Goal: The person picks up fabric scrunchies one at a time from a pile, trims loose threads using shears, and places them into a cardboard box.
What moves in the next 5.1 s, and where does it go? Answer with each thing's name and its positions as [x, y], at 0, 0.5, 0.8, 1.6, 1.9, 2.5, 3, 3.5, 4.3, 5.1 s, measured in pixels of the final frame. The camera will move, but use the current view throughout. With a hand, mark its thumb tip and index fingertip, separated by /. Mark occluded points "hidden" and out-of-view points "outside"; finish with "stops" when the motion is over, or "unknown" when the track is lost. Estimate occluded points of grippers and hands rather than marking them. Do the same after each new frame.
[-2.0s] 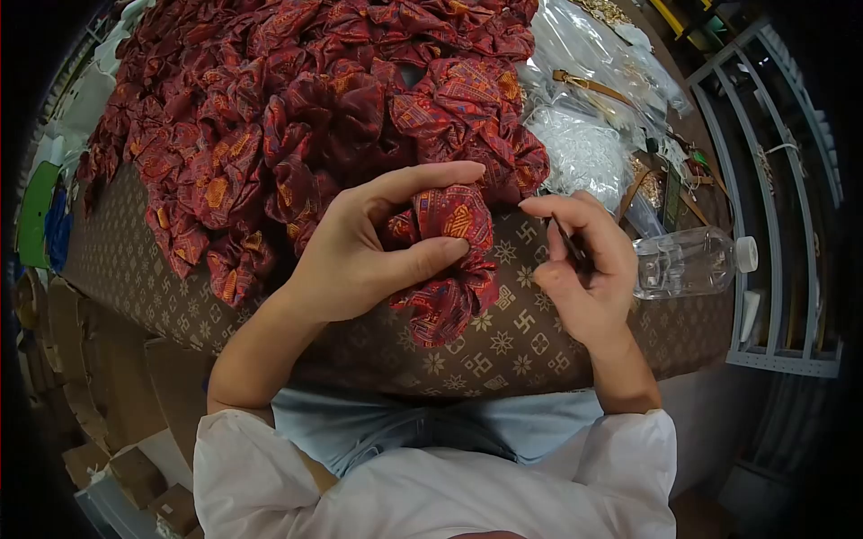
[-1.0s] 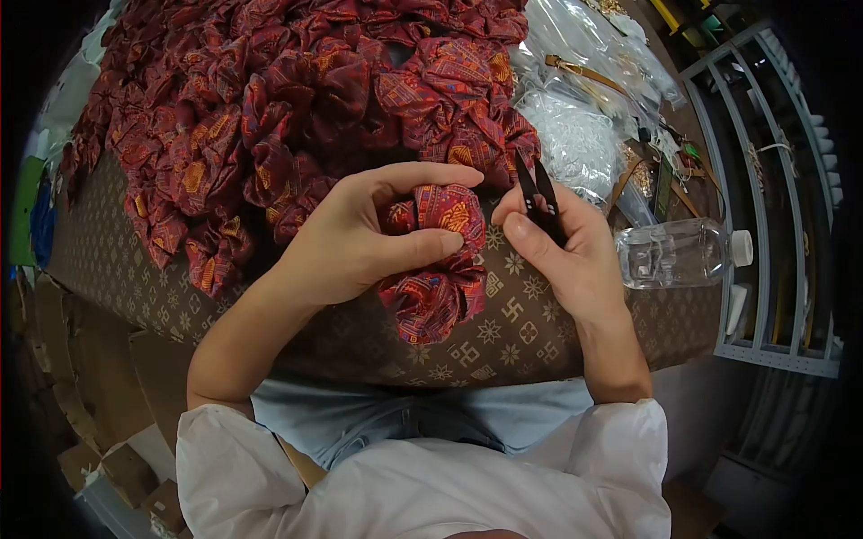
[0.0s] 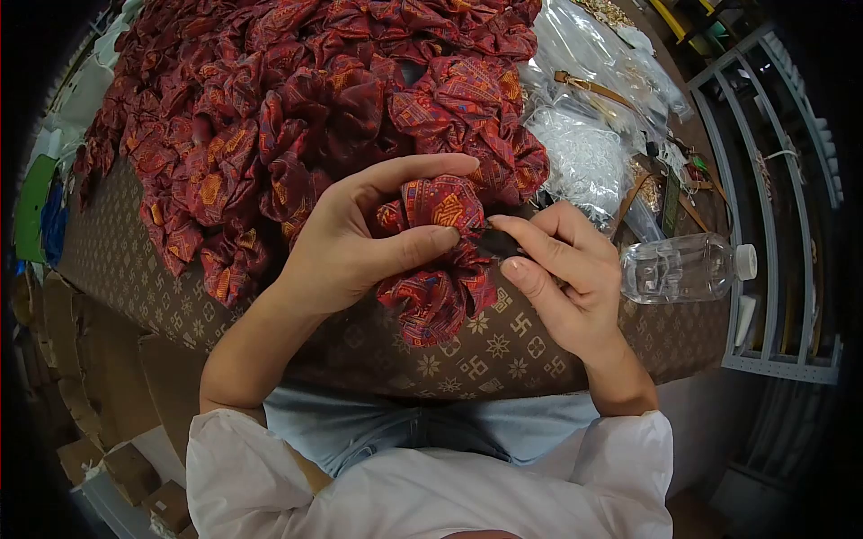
red patterned scrunchie: [436, 257] [438, 258] [438, 259] [440, 259] [442, 259] [450, 263] [454, 268] [441, 254] [458, 262] [457, 262]
black thread snips: [502, 244] [498, 245] [499, 247] [500, 245] [495, 246] [563, 230] [562, 221] [570, 212] [521, 218] [540, 211]
left hand: [454, 237]/[468, 165] [456, 241]/[469, 168] [457, 240]/[470, 169] [456, 243]/[468, 165] [459, 244]/[468, 165] [461, 255]/[473, 172] [460, 260]/[474, 171] [457, 252]/[474, 169] [448, 264]/[483, 195] [468, 262]/[489, 185]
right hand: [506, 268]/[504, 223] [511, 269]/[504, 224] [509, 270]/[506, 226] [516, 268]/[512, 226] [516, 267]/[510, 226] [534, 251]/[531, 231] [533, 242]/[513, 244] [543, 227]/[533, 235] [491, 220]/[498, 208] [517, 238]/[510, 231]

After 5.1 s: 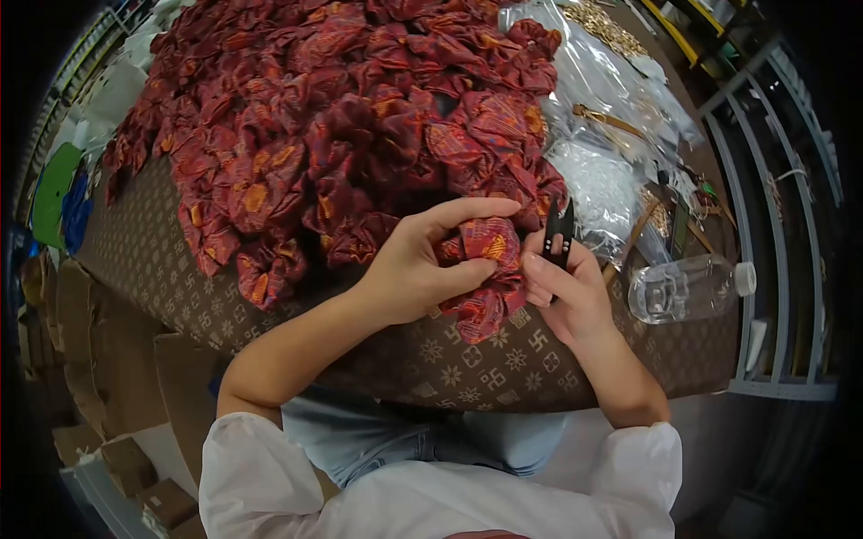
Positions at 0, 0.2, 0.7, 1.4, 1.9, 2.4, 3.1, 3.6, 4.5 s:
red patterned scrunchie: [485, 276] [487, 276] [495, 286] [512, 282] [524, 285] [514, 289] [511, 251] [483, 264] [509, 284]
black thread snips: [558, 234] [557, 240] [570, 235] [570, 232] [607, 224] [588, 223] [590, 220] [581, 218] [574, 227]
left hand: [495, 277]/[515, 210] [493, 270]/[510, 209] [496, 279]/[513, 219] [502, 272]/[517, 214] [505, 265]/[518, 227] [500, 262]/[513, 224] [480, 236]/[480, 204] [458, 195]/[490, 206] [481, 257]/[510, 253]
right hand: [538, 257]/[532, 252] [524, 268]/[528, 255] [539, 269]/[537, 255] [540, 257]/[536, 237] [572, 247]/[568, 230] [561, 249]/[555, 231] [544, 253]/[564, 229] [549, 263]/[564, 240] [576, 259]/[545, 233]

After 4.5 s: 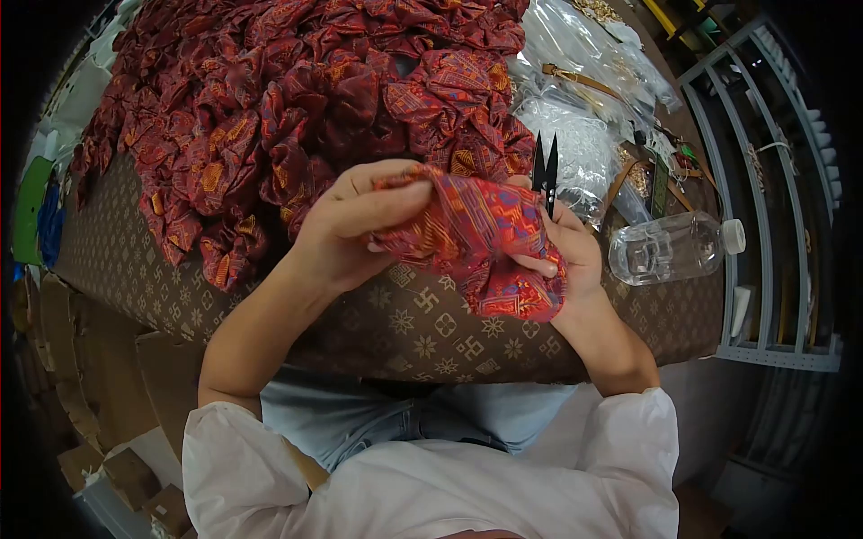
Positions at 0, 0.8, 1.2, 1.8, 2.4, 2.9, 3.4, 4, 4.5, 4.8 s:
red patterned scrunchie: [475, 240] [493, 216] [462, 212] [474, 226] [475, 182] [157, 424] [248, 447] hidden hidden hidden
black thread snips: [545, 177] [547, 157] [538, 181] [535, 188] [570, 170] [482, 209] [464, 224] [460, 233] stops
left hand: [438, 209]/[472, 205] [444, 204]/[482, 177] [415, 192]/[423, 155] [454, 215]/[440, 202] [431, 192]/[437, 134] [165, 441]/[148, 430] [237, 454]/[243, 463] unknown
right hand: [549, 211]/[513, 185] [545, 168]/[508, 169] [508, 206]/[497, 186] [511, 199]/[488, 184] [553, 175]/[539, 182] [460, 228]/[446, 214] [441, 243]/[434, 231] [437, 251]/[429, 246] [433, 257]/[425, 257] [435, 256]/[424, 257]

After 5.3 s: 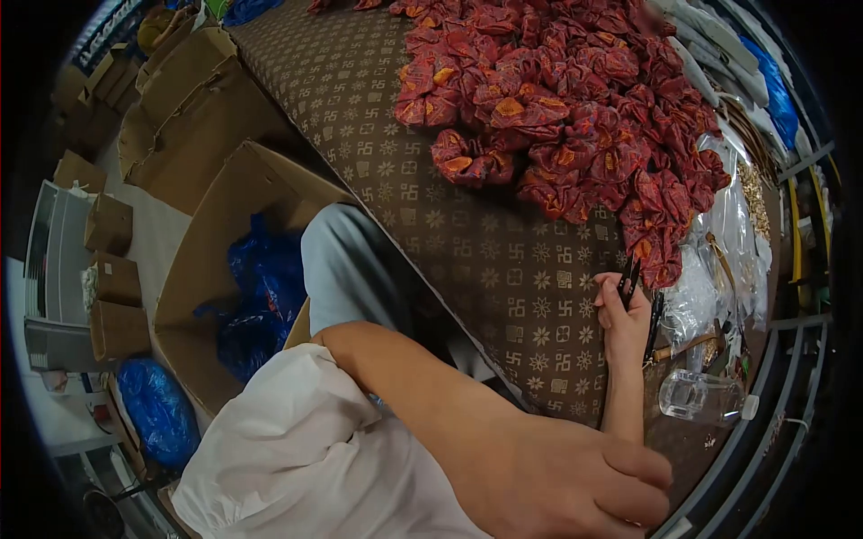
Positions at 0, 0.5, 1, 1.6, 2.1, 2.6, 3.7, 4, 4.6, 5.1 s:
red patterned scrunchie: [472, 159] [496, 179] [581, 303] [577, 306] [603, 327] [644, 326] [640, 280] [629, 290] [638, 294] [632, 284]
black thread snips: [628, 282] [638, 296] [642, 312] [651, 318] [677, 321] [708, 321] [702, 291] [700, 295] [708, 300] [692, 292]
left hand: [594, 505]/[623, 482] [485, 195]/[485, 169] [577, 251]/[597, 263] [596, 265]/[605, 286] [620, 282]/[624, 302] [663, 269]/[659, 287] [659, 236]/[656, 254] [655, 250]/[649, 272] [644, 274]/[657, 260] [653, 246]/[658, 244]
right hand: [610, 281]/[600, 279] [613, 289]/[604, 284] [599, 308]/[611, 295] [625, 317]/[623, 310] [653, 314]/[648, 300] [697, 318]/[684, 295] [684, 278]/[677, 270] [678, 283]/[681, 269] [689, 289]/[685, 284] [678, 287]/[671, 283]

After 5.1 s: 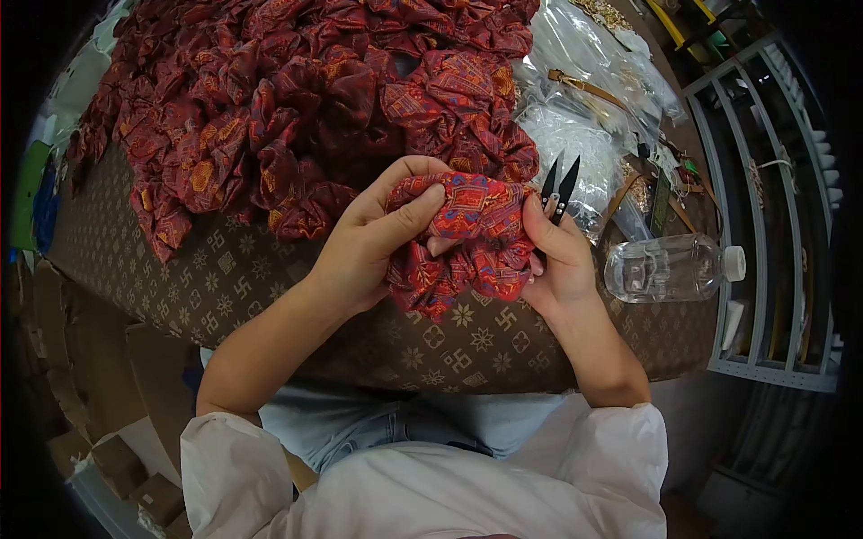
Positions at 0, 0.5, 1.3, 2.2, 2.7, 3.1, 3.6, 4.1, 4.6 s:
red patterned scrunchie: [462, 241] [465, 246] [477, 258] [483, 244] [485, 236] [477, 250] [450, 228] [465, 233] [461, 235]
black thread snips: [557, 190] [539, 220] [545, 205] [589, 188] [551, 215] [568, 200] [566, 200] [572, 184] [574, 190]
left hand: [436, 197]/[451, 178] [471, 248]/[473, 202] [454, 207]/[467, 190] [474, 245]/[464, 185] [487, 266]/[481, 208] [462, 241]/[474, 207] [401, 175]/[417, 166] [424, 181]/[448, 187] [396, 171]/[430, 171]
right hand: [529, 200]/[518, 200] [485, 232]/[497, 212] [492, 226]/[499, 201] [546, 204]/[555, 171] [504, 227]/[512, 211] [527, 210]/[519, 202] [523, 211]/[514, 210] [549, 191]/[536, 191] [548, 200]/[531, 202]

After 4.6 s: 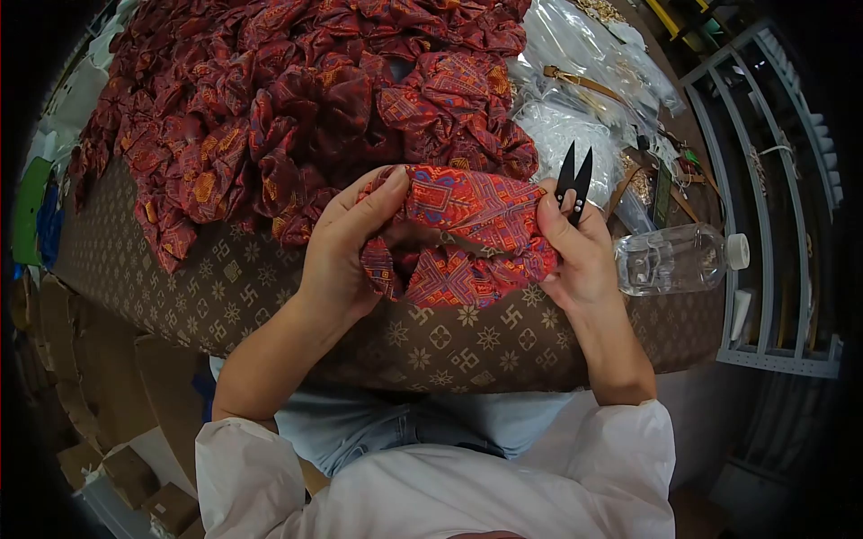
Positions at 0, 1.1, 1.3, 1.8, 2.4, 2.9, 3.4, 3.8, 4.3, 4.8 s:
red patterned scrunchie: [461, 234] [466, 250] [470, 250] [479, 250] [473, 261] [492, 260] [485, 260] [493, 255] [487, 245] [468, 246]
black thread snips: [572, 185] [529, 204] [531, 200] [563, 188] [536, 207] [571, 194] [577, 210] [594, 222] [596, 221] [568, 215]
left hand: [394, 174]/[427, 173] [459, 223]/[451, 195] [444, 203]/[443, 203] [435, 195]/[451, 201] [464, 224]/[459, 223] [452, 221]/[459, 232] [457, 239]/[457, 232] [438, 257]/[462, 227] [418, 259]/[459, 261] [468, 234]/[486, 196]
right hand: [547, 196]/[529, 199] [474, 251]/[475, 209] [474, 257]/[479, 212] [540, 220]/[516, 200] [507, 222]/[500, 210] [542, 209]/[521, 213] [522, 243]/[522, 220] [527, 242]/[535, 215] [529, 244]/[536, 241] [513, 235]/[521, 235]

